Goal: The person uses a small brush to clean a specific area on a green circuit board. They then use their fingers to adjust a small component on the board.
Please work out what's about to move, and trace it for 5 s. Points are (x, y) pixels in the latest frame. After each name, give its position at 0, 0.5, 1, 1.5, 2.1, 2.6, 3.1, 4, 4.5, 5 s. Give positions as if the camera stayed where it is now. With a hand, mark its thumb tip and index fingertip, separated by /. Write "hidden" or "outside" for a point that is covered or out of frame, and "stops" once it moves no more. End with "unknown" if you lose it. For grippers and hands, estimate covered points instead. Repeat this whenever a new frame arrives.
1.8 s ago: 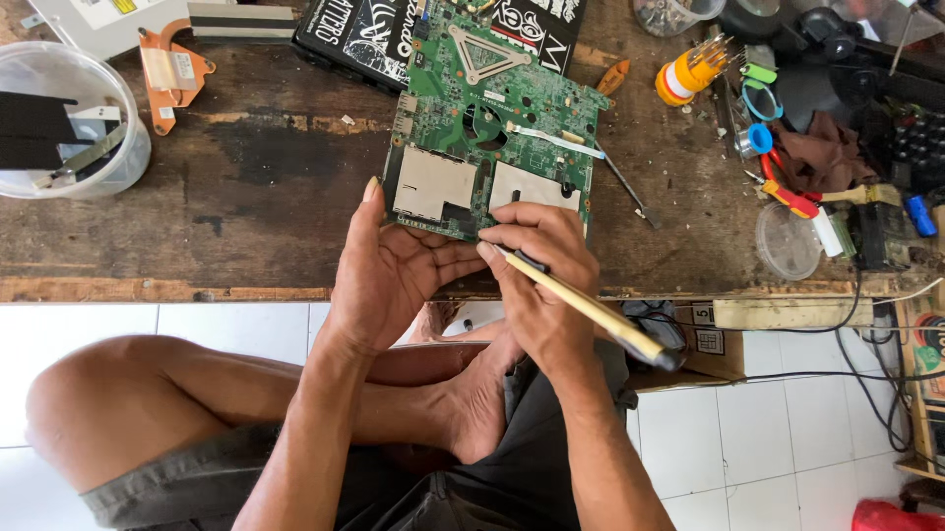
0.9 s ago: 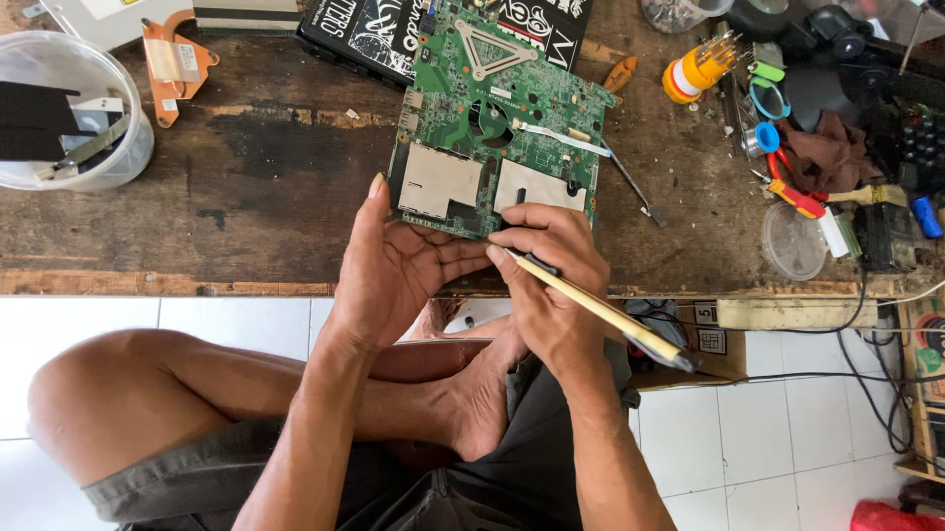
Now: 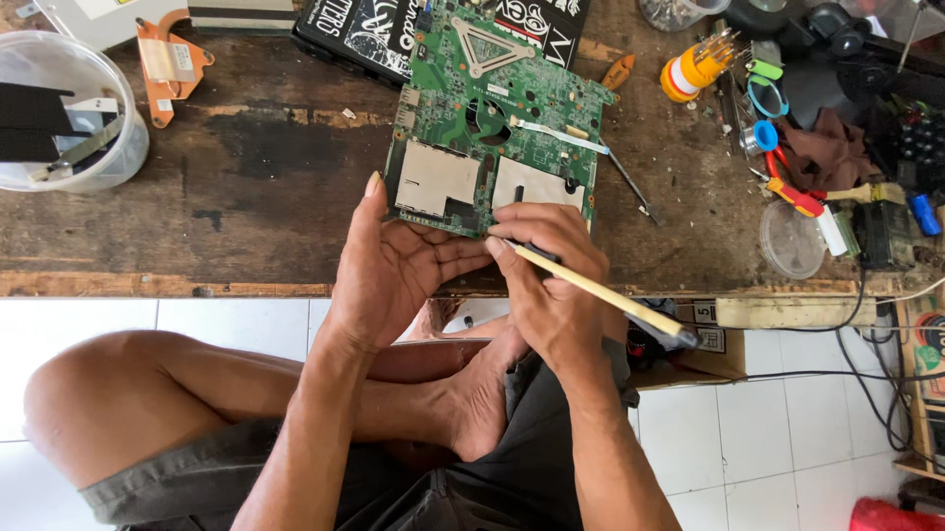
yellow utility knife: (598, 291) (614, 271) (618, 258) (620, 236) (616, 230) (620, 231) (626, 235) (717, 258) (696, 257) (679, 267)
left hand: (365, 181)/(478, 202) (366, 182)/(477, 205) (364, 180)/(479, 203) (366, 180)/(477, 206) (367, 181)/(479, 205) (368, 180)/(480, 205) (366, 180)/(478, 205) (464, 222)/(472, 231) (475, 235)/(479, 239) (477, 235)/(481, 232)
right hand: (491, 234)/(489, 233) (499, 231)/(500, 229) (494, 236)/(500, 239) (493, 236)/(503, 240) (493, 236)/(503, 241) (497, 236)/(506, 238) (505, 234)/(510, 239) (623, 216)/(631, 219) stops

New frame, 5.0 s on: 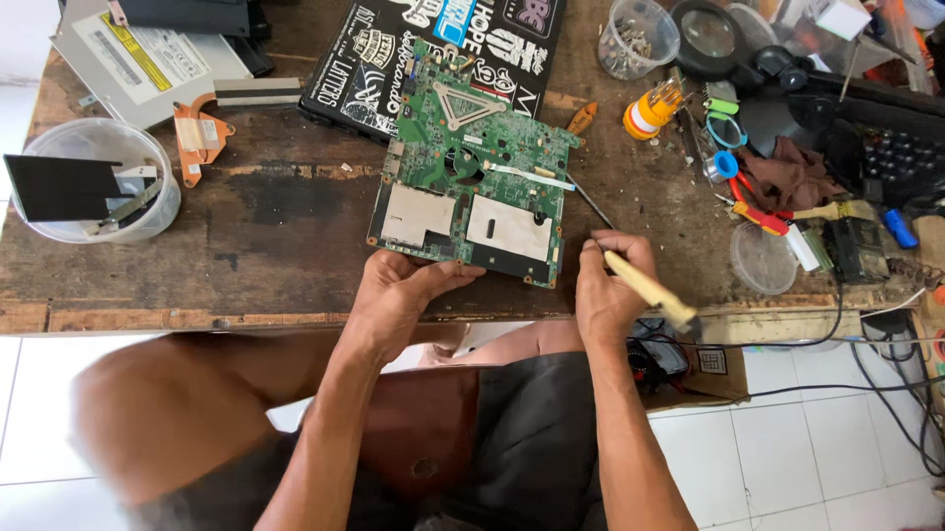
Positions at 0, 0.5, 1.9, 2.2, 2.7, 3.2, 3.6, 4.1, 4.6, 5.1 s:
green circuit board: (474, 174) (479, 174) (478, 173) (479, 174) (481, 175) (479, 175) (485, 175) (503, 178) stops
yellow utility knife: (644, 288) (634, 291) (613, 285) (612, 288) (609, 291) (610, 294) (635, 287) (604, 290) (581, 291) (588, 285)
left hand: (456, 266)/(460, 263) (453, 263)/(461, 260) (455, 265)/(465, 264) (453, 271)/(468, 261) (444, 273)/(461, 262) (455, 273)/(469, 264) (470, 271)/(482, 260) (487, 272)/(498, 263) (484, 276)/(495, 268) (460, 234)/(493, 258)
right hand: (593, 241)/(597, 242) (599, 244)/(600, 243) (588, 237)/(591, 232) (589, 238)/(594, 231) (588, 240)/(592, 232) (590, 244)/(590, 235) (590, 244)/(591, 235) (509, 260)/(510, 254) (499, 266)/(501, 260) (507, 268)/(503, 263)

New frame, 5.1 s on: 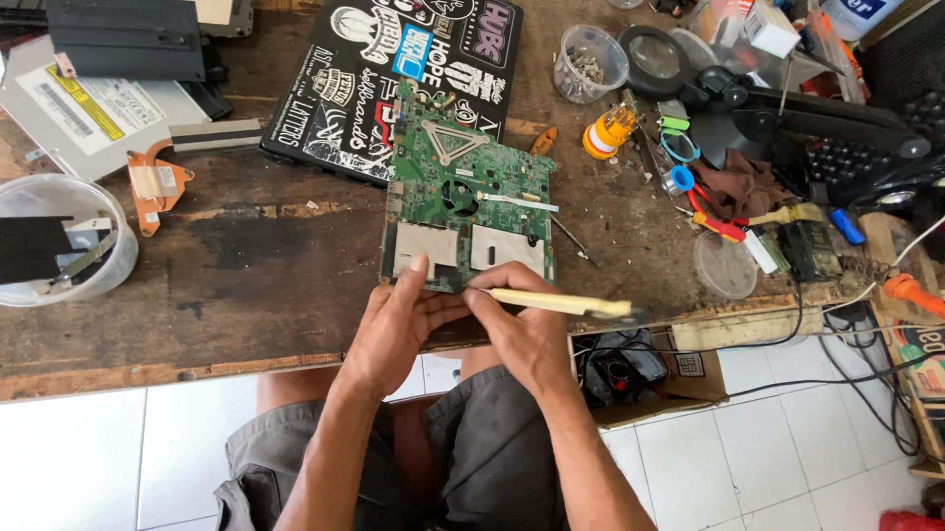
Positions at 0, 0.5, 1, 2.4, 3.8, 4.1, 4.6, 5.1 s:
green circuit board: (468, 202) (427, 189) (415, 185) stops
yellow utility knife: (554, 302) (575, 318) (531, 299) (510, 253) (535, 244) (517, 257) (523, 325) (500, 348)
left hand: (424, 261)/(460, 282) (382, 259)/(430, 270) (422, 289)/(433, 277) (417, 286)/(426, 269) (420, 285)/(429, 268) (415, 284)/(425, 268) (421, 282)/(430, 265) (417, 286)/(425, 273)
right hand: (473, 292)/(469, 287) (473, 278)/(469, 269) (437, 280)/(434, 275) (424, 278)/(422, 273) (447, 272)/(441, 263) (430, 277)/(426, 270) (439, 281)/(428, 278) (419, 291)/(413, 291)

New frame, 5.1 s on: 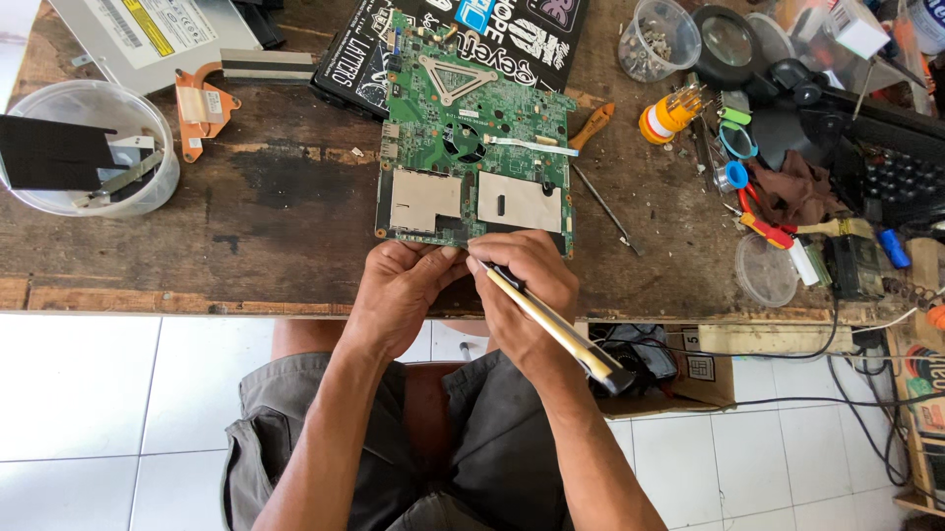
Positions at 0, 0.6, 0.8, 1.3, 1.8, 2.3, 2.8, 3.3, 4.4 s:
yellow utility knife: (549, 323) (552, 313) (566, 305) (555, 314) (559, 315) (557, 316) (548, 333) (572, 282) (570, 286)
right hand: (471, 254)/(466, 253) (473, 252)/(468, 248) (475, 252)/(471, 248) (474, 252)/(472, 248) (478, 252)/(475, 249) (479, 254)/(476, 251) (476, 256)/(474, 251) (489, 245)/(487, 239) (488, 248)/(485, 242)

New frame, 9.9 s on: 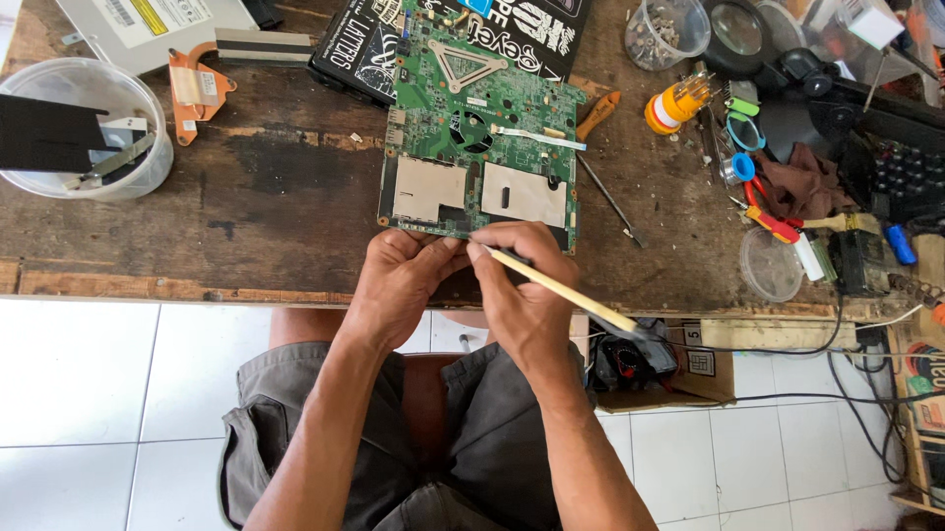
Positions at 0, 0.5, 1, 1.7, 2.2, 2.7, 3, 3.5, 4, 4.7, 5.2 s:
green circuit board: (481, 134) (488, 137) (459, 122) (460, 123) (462, 125) (461, 125) (462, 125) (461, 125) (462, 127) (461, 126) (451, 119)
yellow utility knife: (564, 292) (569, 302) (584, 283) (562, 250) (570, 236) (582, 239) (577, 242) (582, 243) (583, 239) (586, 243) (591, 310)
left hand: (461, 244)/(470, 234) (439, 212)/(457, 226) (418, 208)/(439, 215) (413, 203)/(437, 210) (417, 205)/(439, 213) (418, 205)/(440, 214) (418, 207)/(443, 215) (418, 204)/(439, 215) (421, 204)/(441, 216) (422, 206)/(441, 211) (435, 226)/(432, 218)
right hand: (477, 239)/(473, 231) (484, 244)/(485, 239) (484, 244)/(484, 236) (467, 235)/(467, 235) (474, 237)/(472, 232) (486, 241)/(485, 235) (479, 240)/(478, 233) (483, 239)/(484, 232) (488, 235)/(484, 229) (485, 244)/(486, 235) (500, 248)/(496, 235)

